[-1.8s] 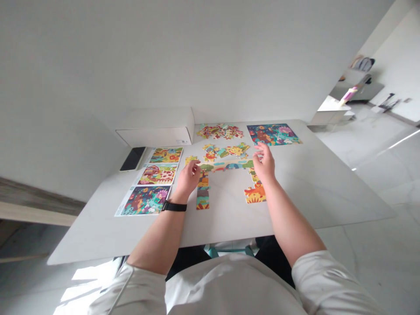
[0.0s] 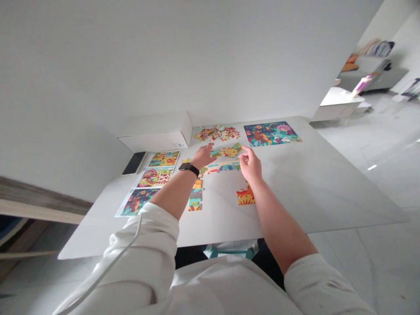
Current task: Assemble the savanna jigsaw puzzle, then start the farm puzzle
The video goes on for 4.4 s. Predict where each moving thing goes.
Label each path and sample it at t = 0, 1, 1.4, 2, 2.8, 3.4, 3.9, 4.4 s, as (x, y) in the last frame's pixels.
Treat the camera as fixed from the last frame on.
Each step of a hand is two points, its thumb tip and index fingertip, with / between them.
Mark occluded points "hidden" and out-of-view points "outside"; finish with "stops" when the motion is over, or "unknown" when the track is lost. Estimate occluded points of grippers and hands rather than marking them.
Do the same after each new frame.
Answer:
teal and green edge puzzle piece: (216, 153) (209, 171) (208, 183) (209, 185) (208, 187) (205, 204) stops
left hand: (215, 159)/(214, 145) (210, 176)/(204, 157) (211, 190)/(204, 172) (205, 182)/(202, 187) (203, 183)/(202, 189) (201, 194)/(197, 193) (200, 202)/(199, 193) (202, 203)/(200, 193)
right hand: (241, 157)/(240, 148) (226, 167)/(224, 163) (213, 181)/(217, 180) (215, 184)/(219, 182) (214, 193)/(209, 187) (212, 208)/(206, 203) stops

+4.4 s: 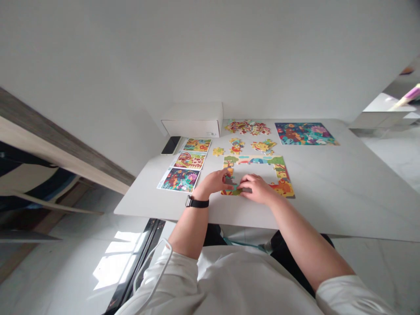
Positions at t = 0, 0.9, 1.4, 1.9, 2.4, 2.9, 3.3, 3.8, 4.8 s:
yellow edge puzzle piece: (219, 151) (219, 151) (219, 150) (232, 148) (258, 164) (256, 166) (253, 167) (251, 168) (264, 190)
left hand: (231, 188)/(230, 179) (216, 154)/(217, 145) (217, 155)/(219, 145) (231, 146)/(229, 144) (241, 160)/(238, 159) (241, 159)/(238, 164) (250, 168)/(245, 166) (247, 168)/(242, 164) (259, 196)/(266, 189)
right hand: (241, 193)/(237, 190) (261, 163)/(257, 164) (261, 160)/(257, 162) (259, 161)/(257, 161) (260, 165)/(262, 170) (258, 166)/(261, 171) (255, 168)/(258, 173) (253, 176)/(252, 162) (283, 189)/(279, 182)

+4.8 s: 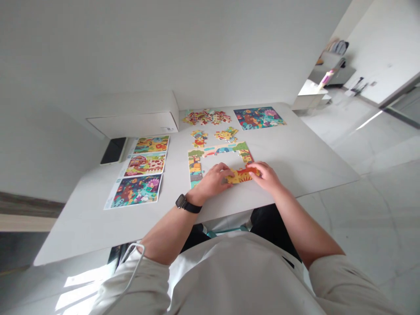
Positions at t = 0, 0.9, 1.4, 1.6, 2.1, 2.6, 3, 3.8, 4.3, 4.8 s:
green and yellow edge puzzle piece: hidden hidden hidden hidden (231, 131) (231, 131) (231, 131) (231, 132) (234, 123) (226, 145)
left hand: (231, 185)/(235, 177) (231, 184)/(235, 177) (232, 183)/(237, 177) (232, 183)/(238, 178) (202, 153)/(202, 159) (186, 147)/(182, 159) (183, 145)/(181, 159) (186, 146)/(185, 159) (186, 145)/(186, 158) (202, 152)/(201, 156)
right hand: (250, 172)/(246, 167) (255, 172)/(247, 173) (257, 175)/(246, 174) (257, 175)/(246, 174) (256, 174)/(248, 174) (251, 154)/(247, 153) (236, 137)/(236, 132) (234, 137)/(234, 133) (235, 127)/(241, 127) (232, 147)/(236, 149)

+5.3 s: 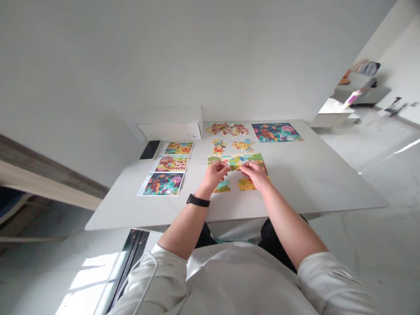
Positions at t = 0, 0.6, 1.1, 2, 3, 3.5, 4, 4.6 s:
green and yellow edge puzzle piece: (235, 164) (232, 165) (234, 170) (233, 185) stops
left hand: (233, 165)/(227, 168) (229, 164)/(224, 168) (230, 169)/(226, 172) (229, 183)/(226, 182) stops
right hand: (240, 166)/(242, 169) (239, 167)/(240, 170) (237, 176)/(233, 168) (237, 190)/(233, 184) (237, 191)/(234, 184) (237, 188)/(234, 183) stops

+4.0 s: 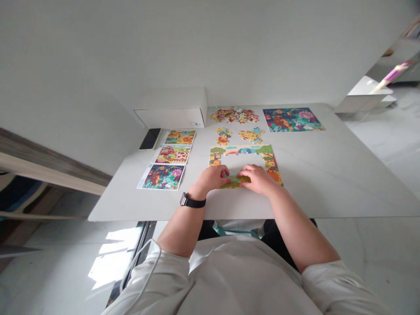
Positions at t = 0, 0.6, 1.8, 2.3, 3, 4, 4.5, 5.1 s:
left hand: (230, 180)/(228, 177) (233, 181)/(230, 177) (219, 157)/(219, 151) (219, 157)/(220, 152) (209, 144)/(212, 144) (204, 146)/(204, 143) (207, 147)/(206, 144) (208, 148)/(208, 145)
right hand: (240, 184)/(236, 178) (242, 184)/(238, 179) (262, 152)/(260, 148) (262, 153)/(260, 148) (272, 138)/(272, 148) (270, 143)/(268, 142) (268, 143)/(267, 142) (252, 141)/(253, 136)

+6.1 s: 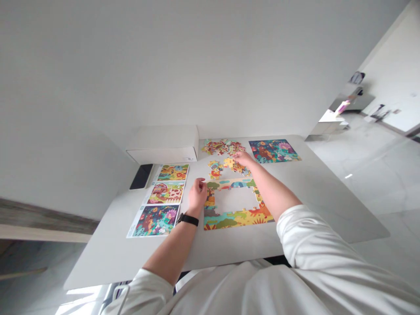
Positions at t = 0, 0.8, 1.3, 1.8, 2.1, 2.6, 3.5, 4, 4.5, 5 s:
orange patterned puzzle piece: (239, 167) (243, 160) (240, 162) stops
lime yellow multicolored puzzle piece: hidden hidden hidden hidden (215, 173) (214, 173) (203, 175) (204, 171) (223, 180) (239, 192)
left hand: (204, 184)/(205, 182) (204, 185)/(205, 182) (205, 185)/(205, 182) (205, 185)/(206, 182) (204, 184)/(205, 181) (214, 179)/(209, 172) (200, 178)/(198, 173) (200, 172)/(198, 174) (217, 178)/(218, 182) (234, 191)/(233, 193)
right hand: (234, 160)/(232, 159) (242, 158)/(245, 157) (246, 166)/(247, 162) (252, 169)/(252, 168) (255, 171)/(254, 172) (262, 177)/(260, 178) (264, 178)/(261, 178) (264, 178)/(261, 178) (261, 175)/(259, 175) (243, 197)/(241, 191)

